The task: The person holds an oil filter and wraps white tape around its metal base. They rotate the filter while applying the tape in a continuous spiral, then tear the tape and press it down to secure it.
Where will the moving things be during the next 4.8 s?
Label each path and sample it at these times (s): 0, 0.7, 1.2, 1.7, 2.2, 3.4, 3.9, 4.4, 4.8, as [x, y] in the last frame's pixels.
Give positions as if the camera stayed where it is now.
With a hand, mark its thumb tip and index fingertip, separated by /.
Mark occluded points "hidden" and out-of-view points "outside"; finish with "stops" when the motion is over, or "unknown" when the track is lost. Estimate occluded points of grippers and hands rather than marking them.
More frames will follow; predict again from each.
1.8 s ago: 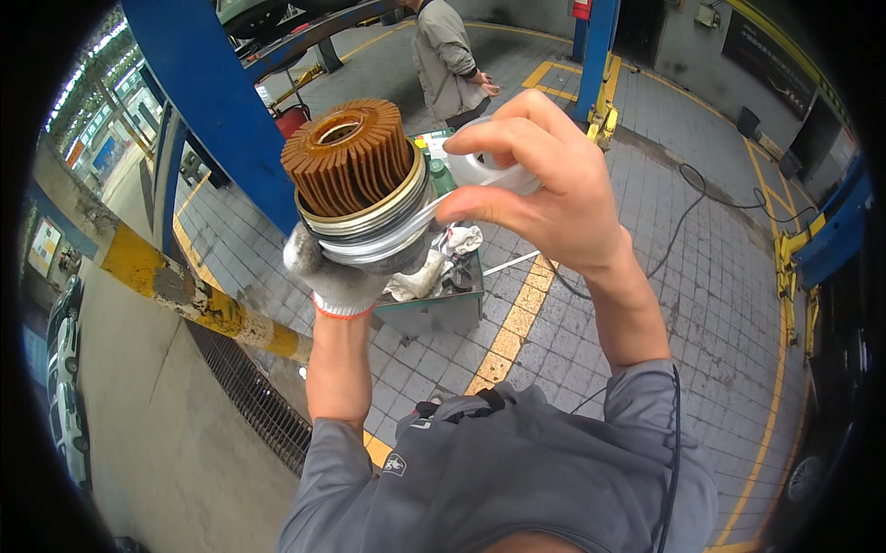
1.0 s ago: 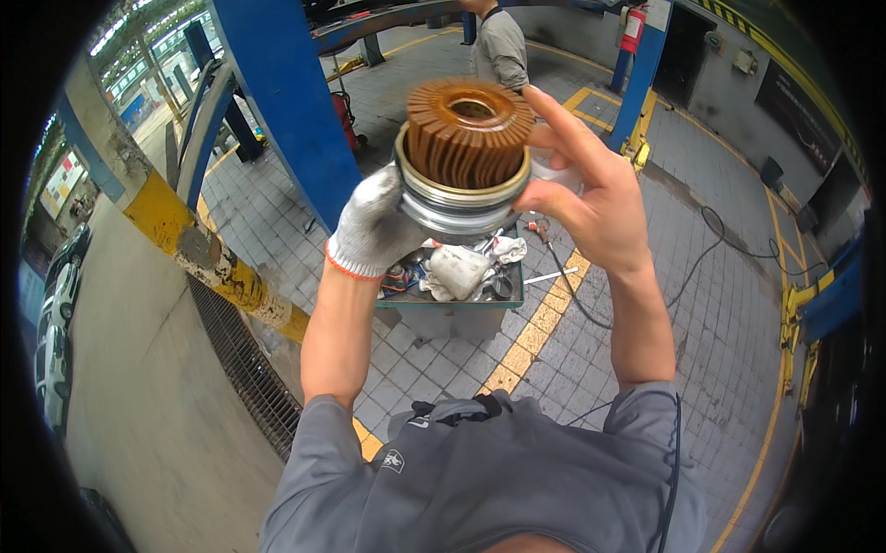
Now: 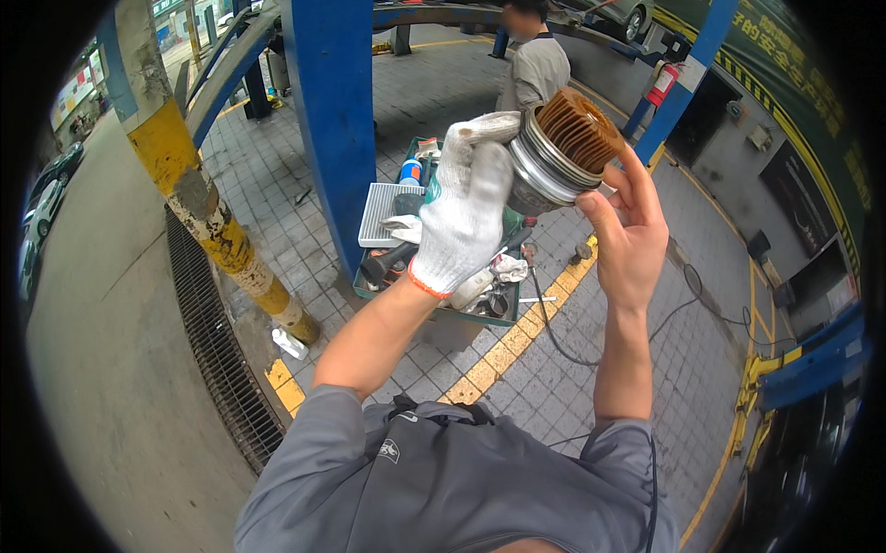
oil filter with brown pleats and metal base: [558, 152] [518, 130] [519, 131] [513, 136] [511, 145] [496, 142] [498, 141] [525, 122] [505, 124]
roll of white tape: [609, 194] [585, 195] [616, 189] [617, 182] [610, 178] [623, 169] [611, 180] [609, 174] [596, 166]
left hand: [515, 175]/[487, 128] [521, 154]/[469, 101] [512, 154]/[467, 98] [478, 144]/[493, 108] [457, 141]/[503, 111] [418, 130]/[493, 110] [411, 117]/[490, 107] [446, 106]/[485, 90] [505, 160]/[497, 115]
right hand: [575, 195]/[615, 143] [544, 212]/[594, 199] [568, 197]/[624, 216] [575, 189]/[632, 210] [565, 193]/[616, 201] [580, 184]/[641, 194] [563, 193]/[605, 201] [558, 175]/[590, 190] [549, 167]/[586, 182]

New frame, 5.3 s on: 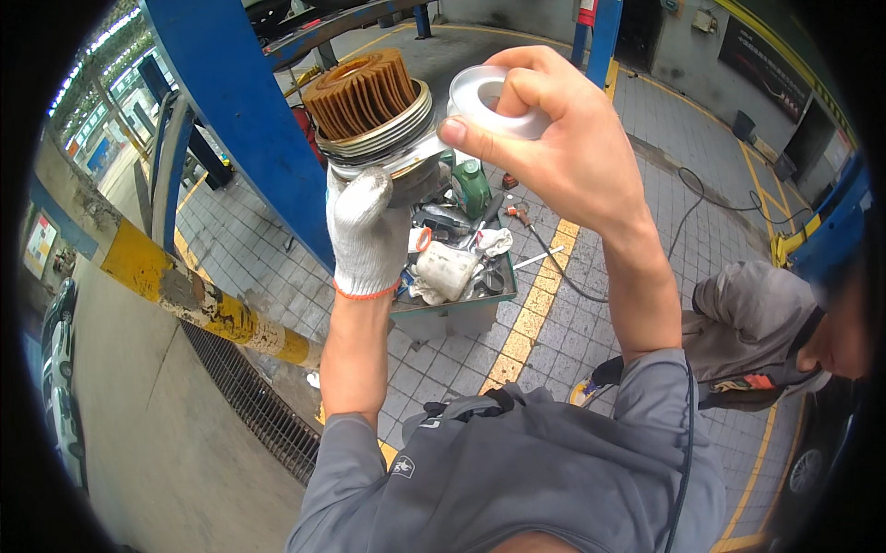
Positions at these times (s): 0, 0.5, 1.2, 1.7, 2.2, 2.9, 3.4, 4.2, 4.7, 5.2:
oil filter with brown pleats and metal base: [377, 127] [380, 129] [372, 136] [371, 150] [390, 137] [362, 110] [345, 114] [362, 124] [377, 101] [361, 115]
roll of white tape: [497, 104] [497, 97] [503, 115] [488, 122] [506, 123] [485, 117] [490, 95] [483, 101] [491, 95] [477, 93]
left hand: [363, 176]/[373, 112] [342, 175]/[383, 111] [306, 183]/[376, 112] [289, 210]/[379, 114] [305, 183]/[382, 96] [336, 157]/[347, 99] [293, 162]/[351, 95] [277, 185]/[363, 97] [299, 157]/[351, 99] [353, 152]/[372, 101]
right hand: [449, 136]/[522, 127] [459, 146]/[508, 117] [455, 153]/[533, 136] [443, 163]/[521, 145] [461, 163]/[461, 88] [416, 151]/[469, 92] [445, 131]/[514, 121] [441, 146]/[505, 124] [434, 127]/[508, 134] [446, 129]/[497, 126]

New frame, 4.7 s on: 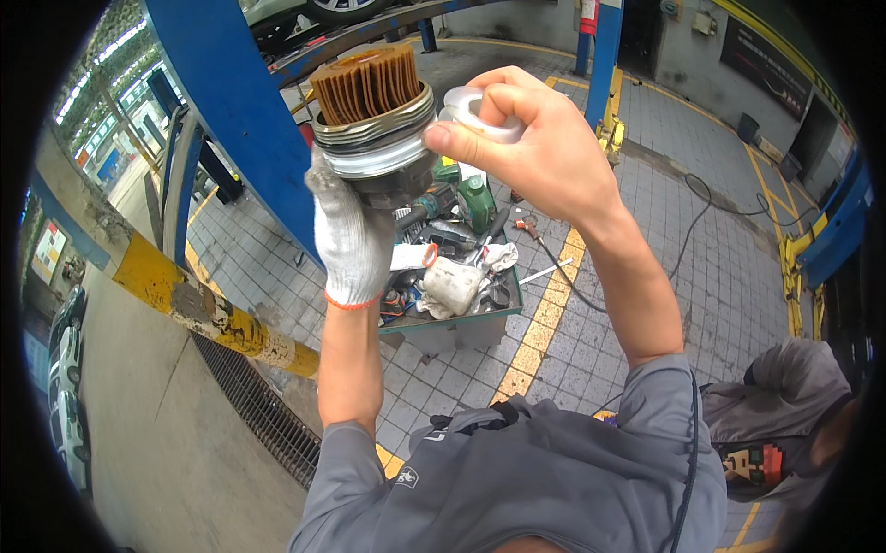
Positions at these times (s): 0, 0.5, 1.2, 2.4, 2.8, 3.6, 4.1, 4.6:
oil filter with brown pleats and metal base: [375, 124] [361, 139] [345, 136] [379, 143] [386, 124] [357, 128] [356, 138] [344, 138]
roll of white tape: [482, 116] [469, 115] [485, 106] [486, 132] [481, 131] [478, 111] [465, 105] [458, 113]
left hand: [302, 181]/[352, 122] [352, 176]/[371, 125] [300, 185]/[341, 128] [268, 175]/[364, 116] [308, 175]/[371, 107] [316, 172]/[369, 113] [276, 198]/[372, 111] [261, 186]/[352, 110]
right hand: [427, 150]/[500, 153] [440, 151]/[491, 146] [458, 159]/[514, 136] [430, 170]/[442, 118] [423, 164]/[450, 107] [437, 141]/[515, 129] [435, 148]/[481, 125] [437, 167]/[465, 130]

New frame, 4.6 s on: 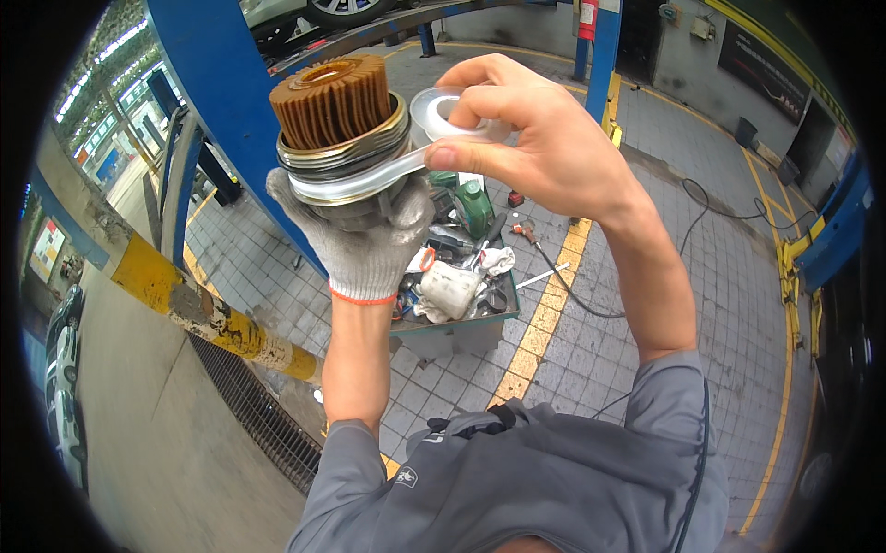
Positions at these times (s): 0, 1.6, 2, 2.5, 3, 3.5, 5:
oil filter with brown pleats and metal base: [343, 142] [384, 135] [364, 136] [362, 136] [356, 141] [359, 149] [393, 120]
roll of white tape: [455, 119] [478, 131] [465, 122] [467, 116] [487, 124] [482, 128] [477, 136]
left hand: [261, 189]/[352, 115] [410, 171]/[380, 139] [344, 172]/[392, 139] [332, 179]/[385, 138] [301, 197]/[386, 134] [286, 206]/[384, 127] [422, 170]/[383, 122]
right hand: [434, 171]/[463, 135] [433, 163]/[491, 150] [445, 158]/[460, 135] [449, 147]/[466, 123] [440, 149]/[504, 147] [431, 156]/[500, 150] [429, 164]/[480, 143]

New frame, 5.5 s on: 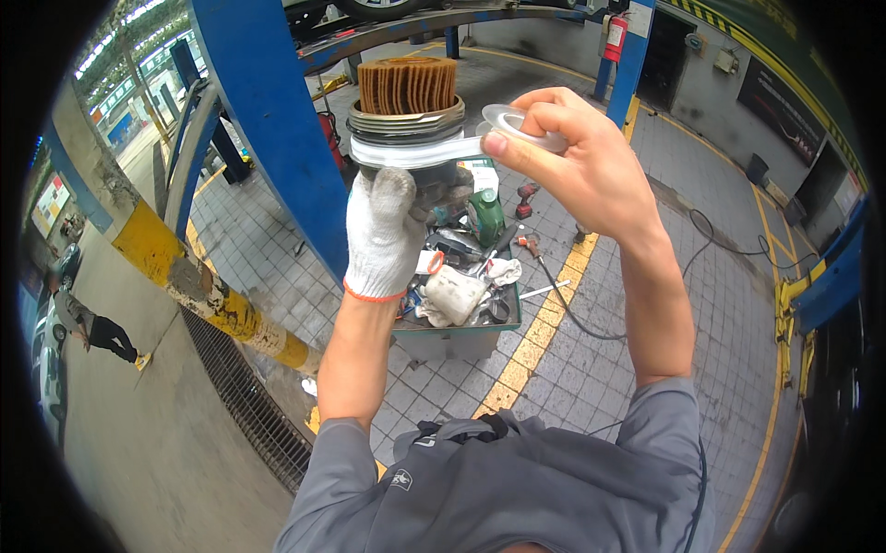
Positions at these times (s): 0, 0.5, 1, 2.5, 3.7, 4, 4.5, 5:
oil filter with brown pleats and metal base: [408, 129] [402, 129] [409, 135] [414, 143] [405, 130] [409, 130] [419, 138] [431, 137]
roll of white tape: [522, 129] [522, 136] [531, 132] [521, 147] [522, 165] [532, 159] [524, 139] [542, 150]
left hand: [384, 169]/[429, 130] [365, 177]/[426, 132] [338, 175]/[428, 126] [300, 166]/[414, 114] [403, 158]/[399, 131] [416, 168]/[406, 136] [390, 160]/[426, 130] [385, 147]/[445, 131]
right hand: [488, 151]/[523, 147] [494, 157]/[527, 153] [491, 155]/[527, 156] [473, 161]/[479, 76] [501, 182]/[489, 145] [496, 172]/[499, 152] [479, 155]/[494, 133] [505, 166]/[510, 141]

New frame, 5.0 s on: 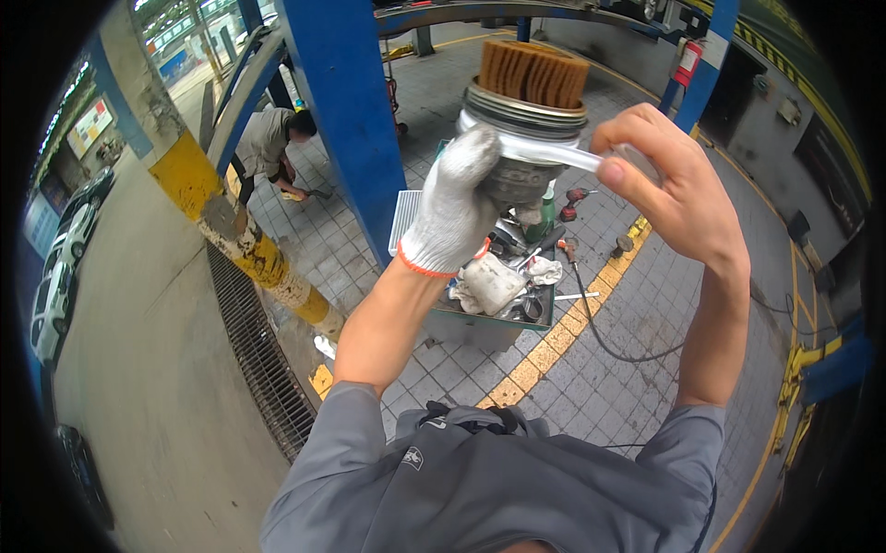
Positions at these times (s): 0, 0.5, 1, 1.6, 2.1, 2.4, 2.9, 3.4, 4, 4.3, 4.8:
oil filter with brown pleats and metal base: [523, 122] [526, 121] [507, 121] [503, 121] [504, 132] [520, 131] [516, 126] [485, 119] [503, 122] [496, 120] [500, 130]
roll of white tape: [631, 163] [636, 177] [642, 160] [653, 154] [627, 147] [621, 159] [605, 162] [617, 188] [625, 156] [629, 159] [621, 147]
left hand: [477, 121]/[535, 120] [476, 126]/[530, 121] [448, 124]/[517, 111] [436, 124]/[504, 103] [405, 125]/[510, 100] [384, 123]/[551, 108] [505, 160]/[507, 118] [488, 155]/[467, 104] [486, 154]/[502, 111] [480, 153]/[497, 109] [437, 146]/[515, 114]
right hand: [594, 170]/[600, 146] [602, 200]/[601, 184] [596, 166]/[600, 161] [600, 169]/[608, 156] [583, 162]/[583, 136] [577, 171]/[573, 148] [557, 172]/[566, 137] [580, 195]/[579, 181] [574, 158]/[588, 151] [577, 165]/[589, 159] [577, 165]/[582, 130]

